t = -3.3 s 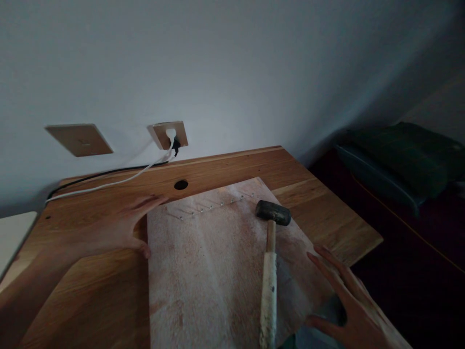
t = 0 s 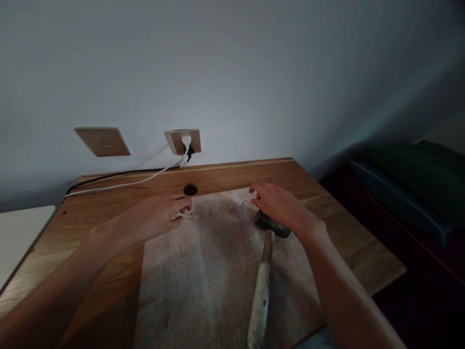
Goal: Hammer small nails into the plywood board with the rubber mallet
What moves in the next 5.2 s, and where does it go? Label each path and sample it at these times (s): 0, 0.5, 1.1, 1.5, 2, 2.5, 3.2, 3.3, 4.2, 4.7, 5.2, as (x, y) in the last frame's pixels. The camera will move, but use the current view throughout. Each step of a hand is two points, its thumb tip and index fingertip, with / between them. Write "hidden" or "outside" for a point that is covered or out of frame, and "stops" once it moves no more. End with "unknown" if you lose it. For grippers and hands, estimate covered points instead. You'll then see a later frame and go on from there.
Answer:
left hand: (179, 215)/(187, 215) (175, 217)/(182, 220) (176, 218)/(182, 219) (176, 218)/(179, 223) (185, 215)/(185, 222) (190, 214)/(193, 218) (190, 211)/(192, 216) (191, 212)/(192, 217) (190, 214)/(193, 221) (191, 213)/(192, 217) (195, 212)/(195, 214)
right hand: (255, 198)/(249, 194) (254, 199)/(257, 204) (254, 199)/(258, 203) (258, 199)/(257, 202) (249, 202)/(246, 207) (244, 204)/(242, 207) (243, 200)/(238, 201) (245, 200)/(238, 200) (245, 203)/(234, 198) (243, 203)/(234, 198) (241, 207)/(230, 202)

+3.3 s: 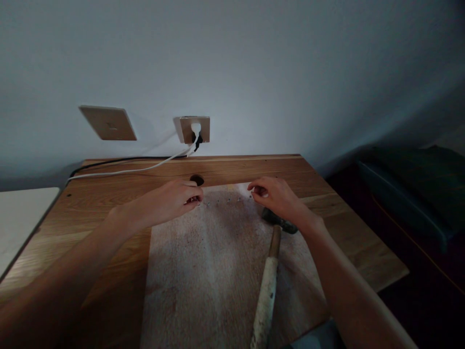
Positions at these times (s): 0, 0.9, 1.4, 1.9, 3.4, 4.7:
left hand: (199, 201)/(200, 207) (197, 204)/(200, 211) (198, 204)/(198, 208) (202, 202)/(201, 204) (202, 203)/(207, 206) (208, 200)/(205, 201)
right hand: (253, 194)/(246, 193) (253, 196)/(242, 191) (251, 196)/(241, 191) (249, 200)/(238, 194) (240, 197)/(234, 200) (229, 198)/(224, 200)

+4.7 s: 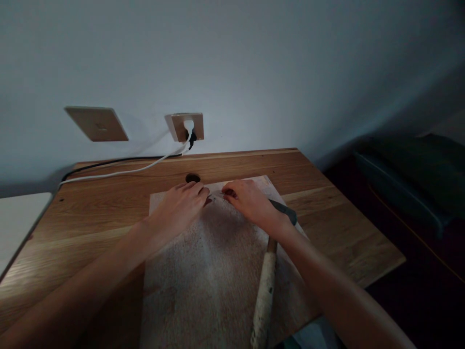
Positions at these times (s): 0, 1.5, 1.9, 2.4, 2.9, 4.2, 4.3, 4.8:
left hand: (205, 199)/(202, 200) (209, 198)/(208, 205) (212, 203)/(215, 209) (216, 235)/(219, 243) (212, 237)/(218, 244) (207, 237)/(221, 239) (207, 239)/(223, 238) (209, 243)/(223, 242)
right hand: (225, 195)/(220, 198) (237, 191)/(229, 191) (241, 213)/(230, 215) (233, 237)/(222, 235) (221, 236)/(217, 231) (235, 234)/(219, 230) (235, 237)/(218, 229) (234, 248)/(220, 246)

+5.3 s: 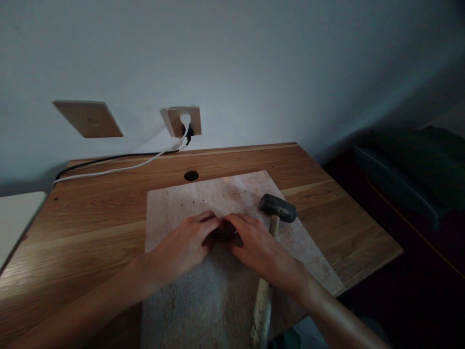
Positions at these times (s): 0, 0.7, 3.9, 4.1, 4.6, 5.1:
rubber mallet with black head and pale handle: (273, 232) (273, 232) (273, 232) (273, 232) (273, 232) (298, 260)
right hand: (230, 241)/(221, 235) (232, 241)/(220, 234) (282, 268)/(272, 256) (313, 255)/(307, 246) (310, 261)/(300, 245) (274, 263)/(270, 261)

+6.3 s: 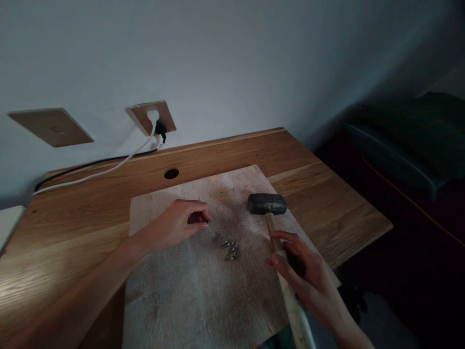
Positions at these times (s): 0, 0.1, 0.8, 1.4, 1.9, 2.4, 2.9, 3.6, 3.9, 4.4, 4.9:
rubber mallet with black head and pale handle: (278, 246) (277, 247) (277, 245) (287, 245) (287, 233) (264, 241) stops
left hand: (206, 225)/(206, 227) (206, 225)/(205, 227) (207, 223)/(207, 224) (208, 221)/(209, 224) (207, 223)/(211, 216) (207, 224)/(208, 211) stops
right hand: (273, 253)/(268, 239) (273, 253)/(268, 239) (272, 252)/(268, 238) (282, 250)/(278, 225) (275, 241)/(271, 215) (261, 250)/(244, 218) stops

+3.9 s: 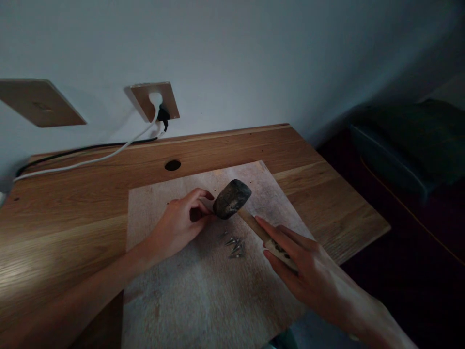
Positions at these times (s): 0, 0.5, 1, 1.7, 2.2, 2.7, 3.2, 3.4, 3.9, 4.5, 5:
rubber mallet with black head and pale handle: (264, 238) (263, 238) (263, 237) (264, 237) (266, 236) (305, 224) (295, 231) (296, 229) stops
small silver nail: hidden hidden hidden hidden hidden (217, 214) (215, 213) (233, 190) (253, 175) stops
left hand: (212, 217)/(213, 206) (212, 218)/(214, 206) (212, 218)/(214, 205) (214, 217)/(213, 206) (211, 216)/(217, 205) (212, 215)/(218, 216) (212, 212)/(212, 218) (229, 192)/(229, 195) (245, 178)/(254, 180) stops
right hand: (269, 248)/(254, 216) (268, 249)/(253, 215) (267, 250)/(251, 216) (268, 249)/(254, 216) (267, 245)/(256, 214) (303, 232)/(298, 205) (295, 239)/(290, 210) (294, 238)/(291, 208) stops

